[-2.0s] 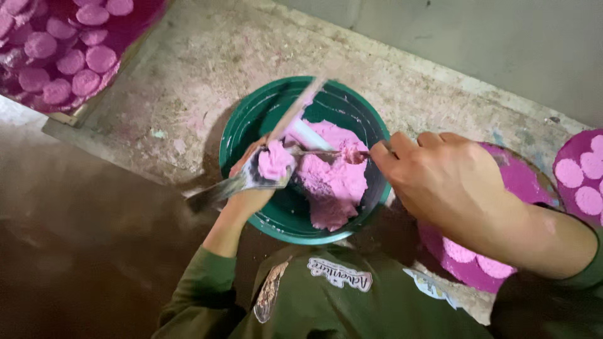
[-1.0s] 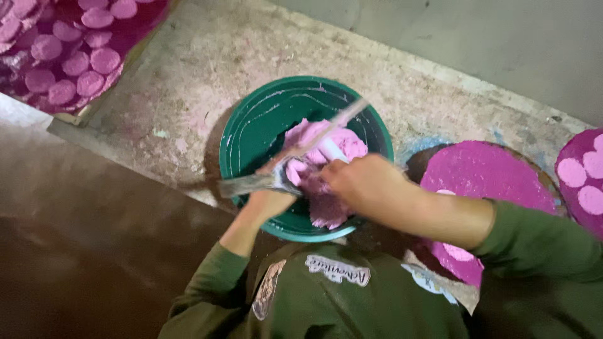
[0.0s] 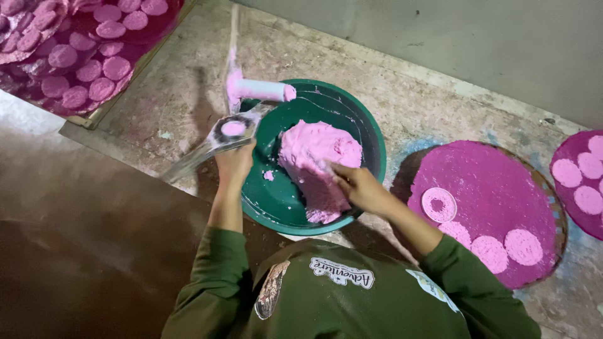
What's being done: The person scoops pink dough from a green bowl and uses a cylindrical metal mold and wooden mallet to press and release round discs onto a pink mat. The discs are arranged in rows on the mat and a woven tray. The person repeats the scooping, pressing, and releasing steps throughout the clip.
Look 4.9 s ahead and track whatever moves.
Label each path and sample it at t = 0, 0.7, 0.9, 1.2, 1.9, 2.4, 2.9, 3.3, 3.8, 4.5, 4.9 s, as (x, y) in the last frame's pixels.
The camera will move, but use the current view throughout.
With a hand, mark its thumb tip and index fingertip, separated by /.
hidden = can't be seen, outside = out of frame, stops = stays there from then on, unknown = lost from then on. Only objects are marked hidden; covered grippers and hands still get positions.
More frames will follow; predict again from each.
wooden dough press with brass cylinder: (234, 127) (418, 264) (449, 275) (517, 235) (482, 202) (489, 205) outside outside outside (496, 239) (468, 215)
flat scraping knife: (325, 168) (339, 177) stops
white plastic ring mold: (439, 204) (439, 204) (439, 204) (439, 204) (439, 204) (439, 204) (439, 204) (439, 204) (455, 242) (453, 233) (452, 228)
round magenta mat: (482, 213) (482, 213) (482, 213) (482, 213) (482, 213) (482, 213) (480, 224) (496, 240) stops
round woven bamboo tray: (489, 212) (489, 212) (489, 212) (489, 212) (489, 212) (489, 212) (484, 221) (496, 233) stops
left hand: (255, 133)/(248, 126) (402, 263)/(398, 248) (451, 288)/(455, 281) (493, 250)/(497, 222) (433, 143)/(444, 144) (449, 126)/(480, 138) (419, 187)/(419, 171) (435, 269)/(446, 218) (443, 265)/(451, 212) (447, 162)/(480, 168) (414, 157)/(423, 162)
right hand: (336, 177)/(323, 156) (500, 313)/(490, 290) (496, 308)/(512, 274) outside/(512, 251) (514, 228)/(497, 261) (519, 234)/(477, 245) outside/(571, 283) outside/(577, 312) outside/(587, 317) (526, 267)/(496, 284) (495, 239)/(489, 273)

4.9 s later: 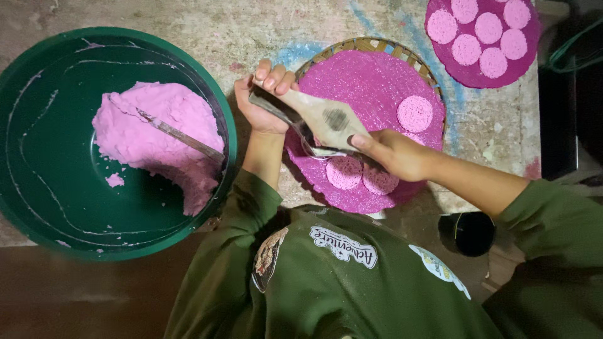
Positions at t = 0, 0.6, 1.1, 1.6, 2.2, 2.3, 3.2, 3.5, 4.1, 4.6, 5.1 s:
wooden dough press with brass cylinder: (328, 122) (329, 113) (337, 108) (331, 111) (463, 132) (466, 131) (332, 74) (323, 81) (320, 75) (368, 63) (296, 282)
white plastic ring mold: (318, 143) (318, 143) (318, 143) (318, 143) (322, 124) (322, 103) (317, 88) stops
left hand: (247, 78)/(259, 81) (259, 58)/(268, 67) (266, 60)/(277, 69) (252, 51)/(279, 43) (317, 147)/(320, 93) (318, 126)/(317, 71) (254, 18)/(270, 36) (256, 33)/(264, 50) (253, 15)/(261, 34) (378, 106)/(380, 66) (279, 279)/(288, 258)
right hand: (357, 138)/(368, 167) (354, 133)/(359, 145) (362, 127)/(376, 151) (362, 130)/(354, 132) (482, 173)/(438, 150) (484, 173)/(441, 149) (362, 81)/(373, 108) (350, 88)/(365, 112) (346, 86)/(352, 96) (410, 118)/(429, 87) (349, 297)/(353, 263)

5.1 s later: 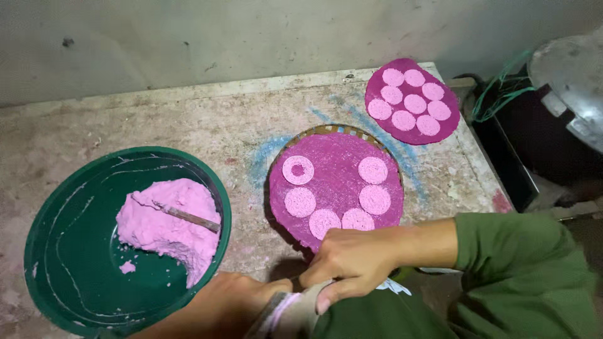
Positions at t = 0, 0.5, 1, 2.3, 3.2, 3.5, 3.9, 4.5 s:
wooden dough press with brass cylinder: (287, 315) (149, 273) (67, 274) (105, 264) (121, 240) (72, 236) (85, 220) (58, 241)
flat scraping knife: (188, 218) (177, 207) (167, 198) (152, 239) (147, 224) (78, 244) (119, 214) (99, 171)
left hand: (274, 321)/(281, 300) (142, 317)/(173, 291) (95, 261)/(86, 260) (119, 252)/(72, 240) (129, 244)/(100, 220) (98, 233)/(42, 220) (113, 221)/(68, 206) (80, 265)/(76, 239)
right hand: (327, 310)/(332, 287) (235, 200)/(230, 193) (184, 201)/(184, 185) (192, 226)/(179, 228) (158, 238)/(153, 230) (132, 243)/(79, 229) (148, 218)/(127, 203) (135, 169)/(108, 161)

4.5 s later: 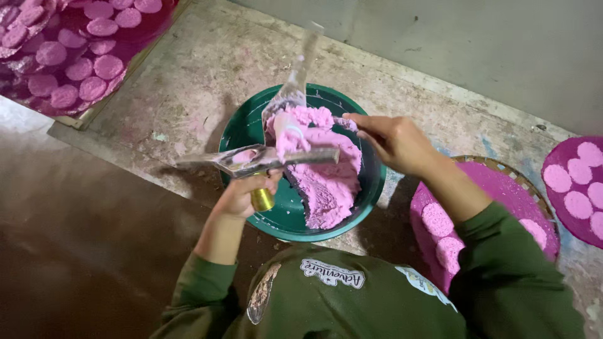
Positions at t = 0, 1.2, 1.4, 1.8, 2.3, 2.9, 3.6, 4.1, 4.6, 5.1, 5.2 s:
wooden dough press with brass cylinder: (264, 155) (253, 129) (264, 150) (265, 150) (347, 187) (398, 267) (448, 212) (439, 202) (484, 231) (559, 311) (565, 323)
flat scraping knife: (339, 122) (347, 137) (352, 140) (345, 147) (330, 170) (308, 204) stops
white plastic ring mold: (451, 193) (451, 193) (451, 193) (451, 193) (451, 193) (451, 193) (451, 193) (451, 193) (420, 205) (414, 195) (427, 205)
left hand: (268, 184)/(274, 161) (268, 158)/(270, 146) (268, 181)/(272, 164) (265, 174)/(270, 152) (330, 224)/(348, 215) (403, 289)/(422, 274) (407, 134)/(420, 146) (404, 134)/(410, 145) (409, 197)/(406, 167) (403, 212)/(406, 167) (412, 225)/(417, 176)
right hand: (360, 136)/(347, 118) (348, 150)/(343, 135) (364, 149)/(357, 133) (352, 163)/(348, 150) (431, 165)/(387, 124) (407, 288)/(416, 255) (481, 236)/(463, 267) (460, 226)/(454, 253) (506, 275)/(466, 255) outside/(523, 318) outside/(530, 329)

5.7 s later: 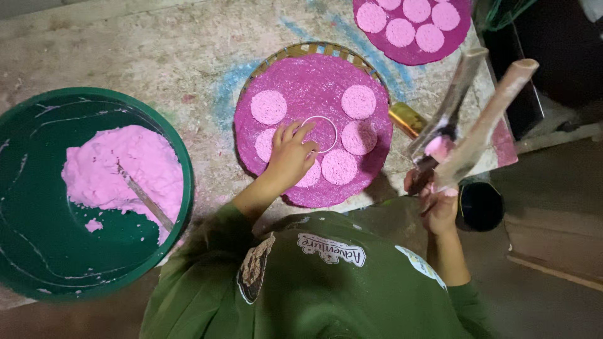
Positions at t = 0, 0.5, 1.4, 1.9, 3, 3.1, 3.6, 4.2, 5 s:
wooden dough press with brass cylinder: (441, 148) (350, 133) (331, 112) (337, 111) (408, 121) (417, 125) (431, 133) (420, 133) (265, 242)
white plastic ring mold: (318, 135) (323, 139) (323, 139) (323, 139) (310, 138) (310, 137) (307, 133) (309, 89) (309, 70)
left hand: (316, 157)/(315, 152) (263, 67)/(289, 81) (255, 61)/(269, 78) (261, 70)/(272, 81) (291, 162)/(305, 140) (292, 157)/(306, 133) (305, 154)/(302, 101) (318, 116)/(313, 54) (237, 255)/(258, 221)
right hand: (457, 196)/(427, 183) (385, 135)/(385, 166) (349, 125)/(364, 128) (355, 122)/(369, 134) (425, 161)/(398, 153) (432, 164)/(405, 155) (442, 173)/(414, 158) (419, 170)/(401, 168) (314, 229)/(320, 207)

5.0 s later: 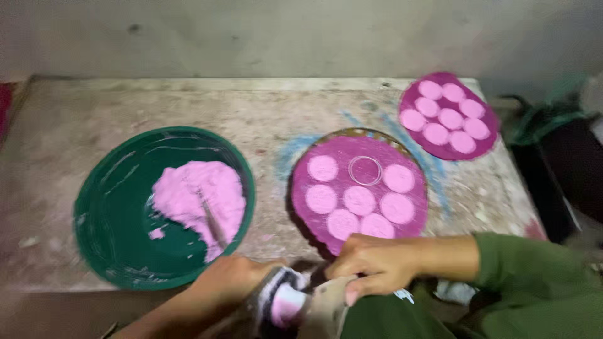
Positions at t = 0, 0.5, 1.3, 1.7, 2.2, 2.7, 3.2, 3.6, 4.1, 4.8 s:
wooden dough press with brass cylinder: (297, 306) (198, 209) (161, 242) (162, 238) (218, 206) (205, 200) (190, 193) (157, 185) (151, 180) (222, 207)
flat scraping knife: (212, 221) (240, 212) (268, 203) (273, 231) (244, 194) (238, 191) (223, 190) (152, 180) (192, 192) (203, 163)
left hand: (267, 313)/(293, 284) (215, 242)/(223, 246) (184, 226)/(151, 215) (181, 220)/(156, 208) (245, 224)/(221, 189) (220, 213)/(200, 180) (204, 206)/(177, 167) (169, 184)/(134, 168) (168, 176)/(130, 161) (237, 225)/(236, 204)
right hand: (349, 303)/(355, 285) (239, 136)/(224, 130) (300, 195)/(283, 198) (305, 223)/(284, 226) (237, 208)/(232, 199) (228, 208)/(225, 200) (214, 201)/(210, 193) (195, 197)/(170, 176) (214, 197)/(195, 185) (266, 176)/(264, 119)

